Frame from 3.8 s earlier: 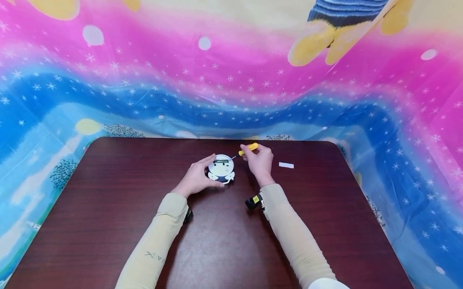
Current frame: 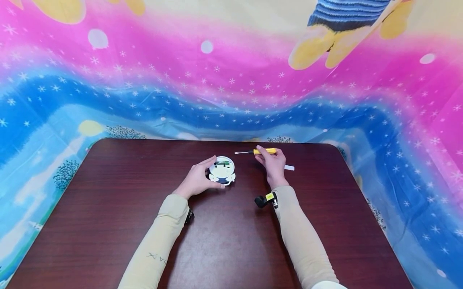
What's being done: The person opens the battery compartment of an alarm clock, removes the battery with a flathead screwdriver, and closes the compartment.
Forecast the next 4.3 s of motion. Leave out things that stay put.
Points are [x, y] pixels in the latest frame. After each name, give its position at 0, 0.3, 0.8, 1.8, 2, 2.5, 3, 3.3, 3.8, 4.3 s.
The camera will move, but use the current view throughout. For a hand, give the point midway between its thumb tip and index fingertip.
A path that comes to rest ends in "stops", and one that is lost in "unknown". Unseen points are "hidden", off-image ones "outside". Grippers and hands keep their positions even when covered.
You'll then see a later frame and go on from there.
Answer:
yellow-handled flathead screwdriver: [256, 152] [258, 152] [262, 153] [268, 155] [271, 156] [279, 157] [285, 159] [288, 160] [293, 161] [297, 163]
right hand: [265, 147] [266, 147] [267, 144] [275, 148] [276, 148] [283, 149] [288, 150] [291, 151] [295, 153] [299, 153]

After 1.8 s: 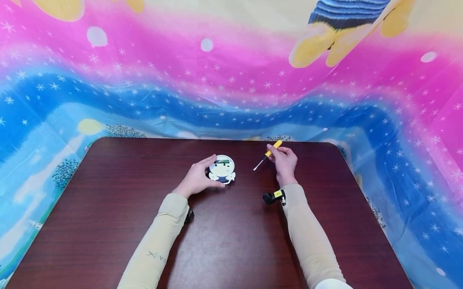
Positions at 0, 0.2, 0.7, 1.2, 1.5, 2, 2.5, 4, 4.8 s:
yellow-handled flathead screwdriver: [268, 154] [271, 155] [279, 156] [285, 158] [288, 159] [293, 160] [297, 162] [305, 168] [303, 169]
right hand: [275, 147] [277, 147] [283, 148] [288, 149] [292, 150] [295, 152] [299, 152] [306, 160] [305, 162]

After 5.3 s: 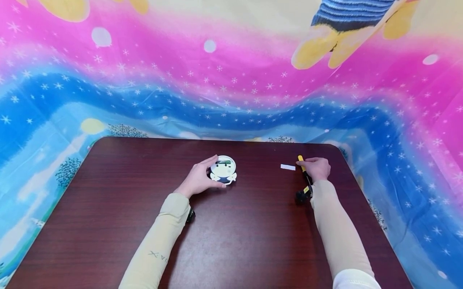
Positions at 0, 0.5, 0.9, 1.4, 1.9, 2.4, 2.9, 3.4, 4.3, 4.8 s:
right hand: [305, 162] [306, 154] [305, 148] [297, 142] [286, 139] [274, 138] [263, 141] [253, 145] [240, 156] [234, 161]

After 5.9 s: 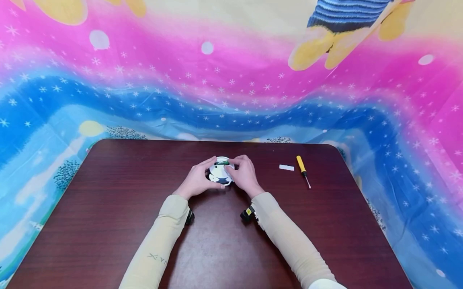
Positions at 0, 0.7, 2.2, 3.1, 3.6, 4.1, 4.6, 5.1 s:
green and black battery: [224, 163] [225, 162] [226, 160] [227, 159] [228, 159] [229, 157] [231, 157] [234, 156]
right hand: [229, 163] [227, 162] [225, 160] [228, 159] [229, 159] [232, 156] [233, 156] [236, 155]

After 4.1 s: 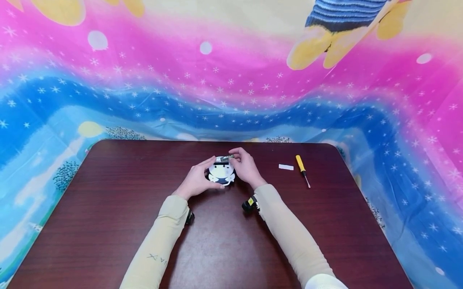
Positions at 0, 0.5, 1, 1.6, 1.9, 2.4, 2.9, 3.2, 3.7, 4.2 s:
green and black battery: [228, 157] [230, 156] [234, 156] [240, 154] [243, 154] [247, 154] [253, 155] [258, 156] [265, 156] [271, 157]
right hand: [231, 155] [232, 155] [236, 155] [241, 154] [245, 154] [249, 153] [253, 155] [257, 155] [264, 155] [271, 156]

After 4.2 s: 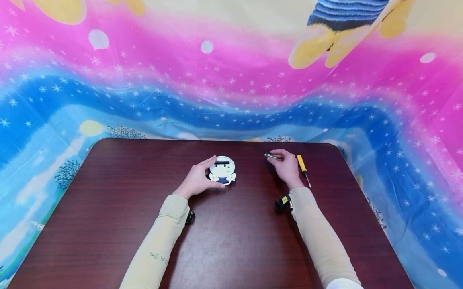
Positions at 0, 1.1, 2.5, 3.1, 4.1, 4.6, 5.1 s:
green and black battery: [272, 157] [283, 158] stops
right hand: [272, 155] [283, 157] [283, 157] [283, 157] [289, 154] [289, 158] [290, 163]

